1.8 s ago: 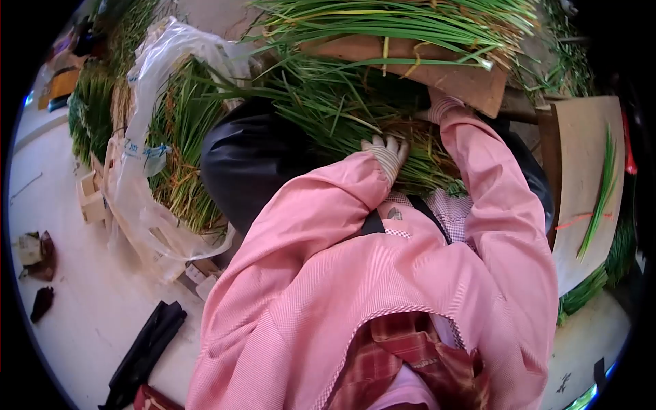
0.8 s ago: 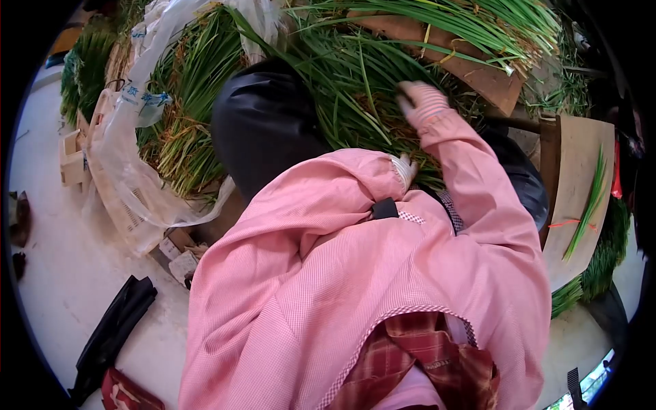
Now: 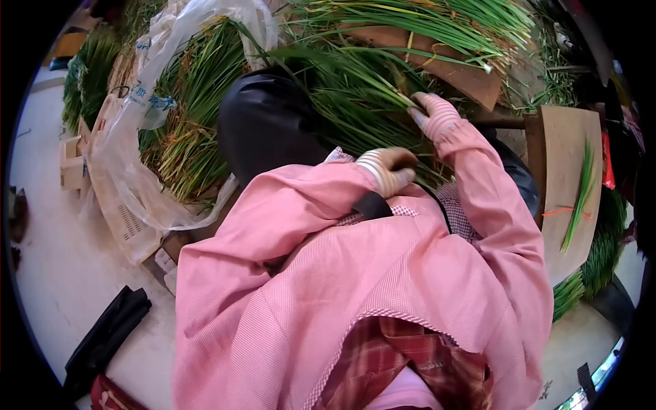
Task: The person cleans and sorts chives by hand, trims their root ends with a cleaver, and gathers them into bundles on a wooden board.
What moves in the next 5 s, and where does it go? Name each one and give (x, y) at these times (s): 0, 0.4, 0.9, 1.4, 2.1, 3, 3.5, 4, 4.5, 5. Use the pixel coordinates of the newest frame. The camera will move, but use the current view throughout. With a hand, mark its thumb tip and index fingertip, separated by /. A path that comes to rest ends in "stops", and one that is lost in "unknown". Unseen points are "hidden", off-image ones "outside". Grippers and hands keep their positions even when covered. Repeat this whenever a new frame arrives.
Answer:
small sprig of green chives: (374, 82) (347, 95) (209, 49) (378, 86) hidden hidden hidden hidden hidden hidden
bunch of green chives: hidden hidden hidden hidden hidden hidden outside outside (426, 1) (395, 13)
left hand: (411, 175)/(411, 160) (386, 113)/(387, 110) (253, 25)/(271, 20) (367, 73)/(372, 74) (460, 110)/(459, 99) (475, 79)/(475, 68) (468, 72)/(457, 46) (472, 93)/(472, 83) (461, 18)/(457, 16) (440, 41)/(431, 33)
right hand: (408, 112)/(411, 100) (403, 146)/(401, 141) (440, 139)/(445, 131) (431, 148)/(430, 141) (494, 46)/(500, 28) (497, 33)/(501, 12) (525, 8)/(527, 3) (533, 25)/(532, 19) (477, 83)/(470, 60) (452, 62)/(448, 59)

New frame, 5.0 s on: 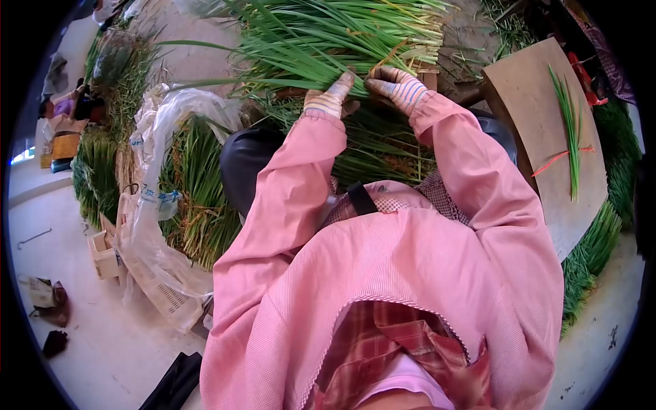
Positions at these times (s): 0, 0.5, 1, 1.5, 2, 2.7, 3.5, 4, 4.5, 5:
bunch of green chives: (299, 68) (268, 78) (331, 59) (341, 64) (323, 78) (115, 176) (261, 91) (243, 121) (322, 78) (238, 79)
left hand: (344, 72)/(338, 67) (321, 68)/(312, 66) (357, 76)/(351, 67) (358, 129)/(347, 105) (379, 117)/(373, 105) (166, 210)/(139, 182) (326, 76)/(334, 66) (305, 90)/(314, 84) (357, 99)/(353, 102) (277, 88)/(269, 92)
right hand: (367, 82)/(365, 80) (363, 63)/(363, 61) (357, 77)/(355, 73) (366, 66)/(367, 63) (353, 67)/(354, 64) (386, 39)/(388, 38) (414, 62)/(413, 46) (451, 26)/(447, 39) (386, 135)/(382, 123) (390, 149)/(402, 139)

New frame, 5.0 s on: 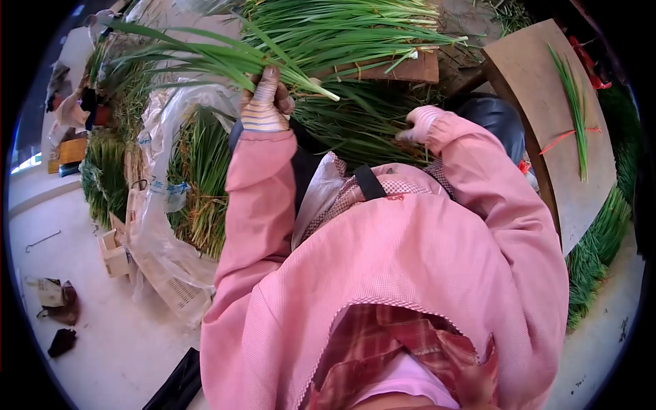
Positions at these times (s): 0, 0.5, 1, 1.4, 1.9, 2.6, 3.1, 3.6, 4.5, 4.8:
bunch of green chives: (241, 61) (316, 67) (331, 56) (239, 86) (221, 54) (347, 72) (257, 71) (247, 84) (197, 87) (228, 94)
left hand: (278, 67)/(272, 73) (334, 85)/(333, 97) (355, 133)/(348, 113) (244, 154)/(250, 141) (269, 53)/(276, 50) (361, 93)/(380, 89) (291, 71)/(299, 53) (288, 75)/(291, 62) (241, 72)/(245, 68) (246, 82)/(254, 69)
right hand: (395, 129)/(407, 120) (366, 110)/(363, 111) (345, 121)/(342, 122) (351, 79)/(355, 77) (387, 102)/(386, 98) (379, 117)/(374, 112) (414, 72)/(409, 62) (468, 11)/(466, 6) (410, 139)/(413, 134) (430, 23)/(431, 8)

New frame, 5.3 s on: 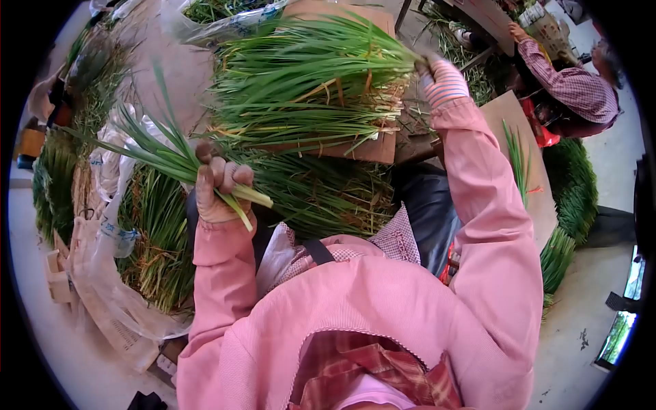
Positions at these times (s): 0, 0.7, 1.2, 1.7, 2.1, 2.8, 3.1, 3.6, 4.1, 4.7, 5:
bunch of green chives: (179, 162) (204, 168) (246, 172) (275, 164) (209, 155) (224, 158) (210, 163) (224, 172) (279, 165) (270, 167) (263, 174)
left hand: (198, 172)/(208, 145) (258, 165)/(253, 146) (302, 179)/(301, 179) (313, 184)/(316, 187) (260, 166)/(255, 171) (262, 161)/(261, 150) (249, 169)/(250, 156) (265, 175)/(265, 162) (322, 194)/(327, 187) (311, 200)/(313, 185) (309, 198)/(313, 189)

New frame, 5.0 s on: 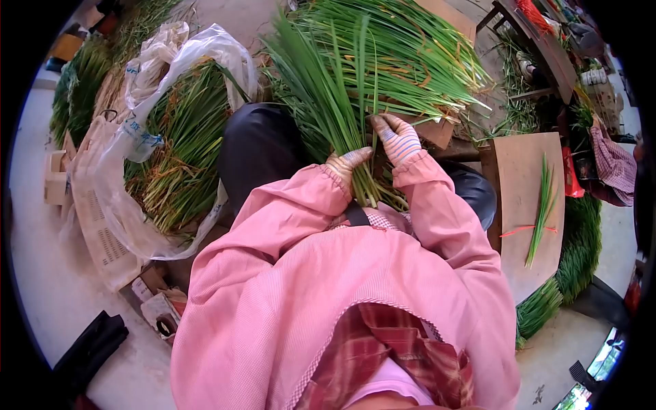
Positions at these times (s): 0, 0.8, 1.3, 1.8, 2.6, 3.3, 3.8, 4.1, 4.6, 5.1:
bunch of green chives: (330, 113) (303, 44) (274, 82) (297, 75) (337, 93) (331, 89) (300, 64) (329, 79) (320, 86) (228, 63)
left hand: (370, 151)/(373, 144) (358, 104)/(354, 97) (305, 88)/(305, 85) (335, 93)/(329, 89) (375, 124)/(373, 118) (371, 132)/(366, 124) (346, 108)/(335, 98) (367, 126)/(357, 119) (369, 130)/(366, 134) (275, 63)/(278, 66)
right hand: (371, 120)/(368, 115) (399, 195)/(404, 173) (478, 115)/(479, 107) (530, 87)/(526, 85) (433, 132)/(430, 122) (381, 140)/(381, 143) (393, 159)/(404, 148) (385, 153)/(389, 140) (379, 159)/(381, 158) (446, 126)/(452, 118)

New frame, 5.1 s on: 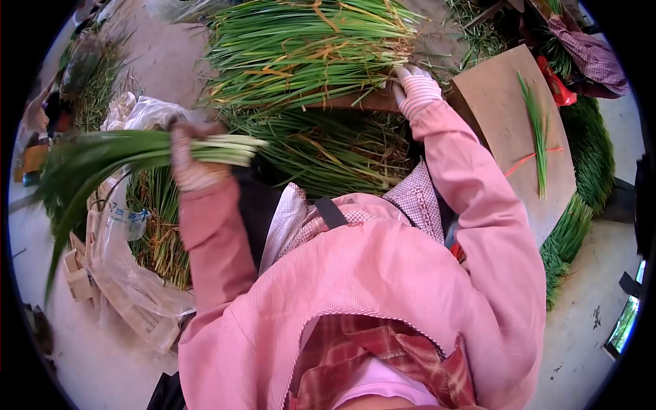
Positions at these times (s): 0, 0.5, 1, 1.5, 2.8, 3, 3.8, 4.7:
bunch of green chives: (144, 151) (255, 28) (153, 115) (243, 130) (254, 113) (206, 109) (255, 129) (284, 86)
left hand: (180, 126)/(186, 127) (289, 38)/(285, 41) (208, 99)/(207, 89) (304, 149)/(296, 142) (302, 132)/(290, 123) (256, 106)/(250, 103) (283, 131)/(294, 129) (332, 113)/(330, 112)
right hand: (391, 88)/(395, 77) (411, 56)/(411, 54) (436, 65)/(425, 69) (348, 155)/(343, 142) (323, 158)/(322, 146) (337, 166)/(338, 153) (335, 148)/(329, 157) (395, 122)/(392, 113)

